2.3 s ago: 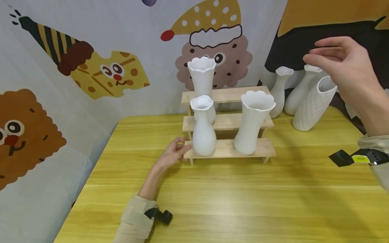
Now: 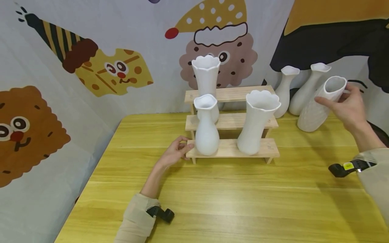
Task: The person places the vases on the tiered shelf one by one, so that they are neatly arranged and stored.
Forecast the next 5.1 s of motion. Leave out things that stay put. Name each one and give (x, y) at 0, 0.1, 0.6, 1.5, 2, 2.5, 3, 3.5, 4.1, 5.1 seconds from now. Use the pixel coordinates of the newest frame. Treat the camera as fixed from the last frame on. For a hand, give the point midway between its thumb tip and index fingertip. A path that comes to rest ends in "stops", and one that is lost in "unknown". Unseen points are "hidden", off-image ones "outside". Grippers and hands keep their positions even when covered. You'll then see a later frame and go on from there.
white textured vase with slanted mouth: (320, 105) (321, 105) (321, 105) (333, 104) (336, 89) (326, 73) (305, 65) (283, 65) (266, 73) (254, 85)
right hand: (334, 90) (333, 91) (332, 92) (345, 89) (351, 71) (341, 53) (315, 47) (289, 51) (274, 57) (259, 66)

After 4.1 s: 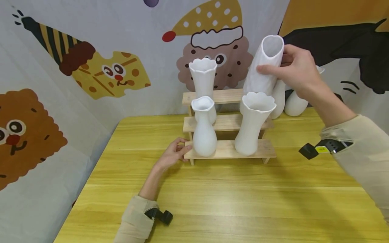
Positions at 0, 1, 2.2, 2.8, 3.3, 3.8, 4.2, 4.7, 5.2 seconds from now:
white textured vase with slanted mouth: (261, 76) (250, 87) stops
right hand: (269, 59) (254, 68) (252, 72) (251, 74) (251, 75) (251, 75) (255, 68) (271, 60) (297, 59)

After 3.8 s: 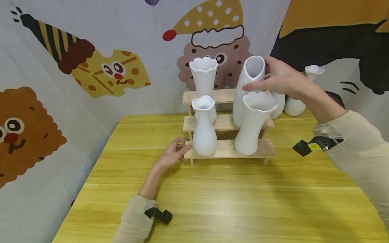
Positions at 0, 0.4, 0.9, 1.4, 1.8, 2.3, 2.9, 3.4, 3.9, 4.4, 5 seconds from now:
white narrow-neck vase with ruffled rim: (295, 103) (295, 103) (295, 103) (295, 103) (295, 103) (295, 103) (295, 103) (295, 103) (304, 92) (305, 94) (309, 96)
right hand: (252, 74) (256, 68) (272, 59) (298, 58) (319, 61) (338, 62) (328, 70) (323, 71) (314, 75) (312, 76) (317, 78)

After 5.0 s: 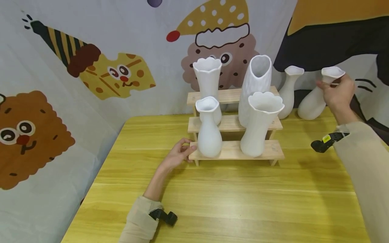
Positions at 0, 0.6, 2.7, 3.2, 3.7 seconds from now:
white narrow-neck vase with ruffled rim: (317, 97) (335, 86) hidden hidden (235, 30)
right hand: (329, 76) (354, 59) unknown

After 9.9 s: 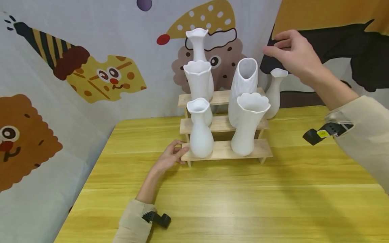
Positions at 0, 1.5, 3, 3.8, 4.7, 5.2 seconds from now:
white narrow-neck vase with flared rim: (273, 95) (273, 95) (274, 95) (287, 71) (276, 51) (260, 51)
right hand: (276, 42) (288, 76) (285, 72) (303, 37) (291, 9) (270, 16)

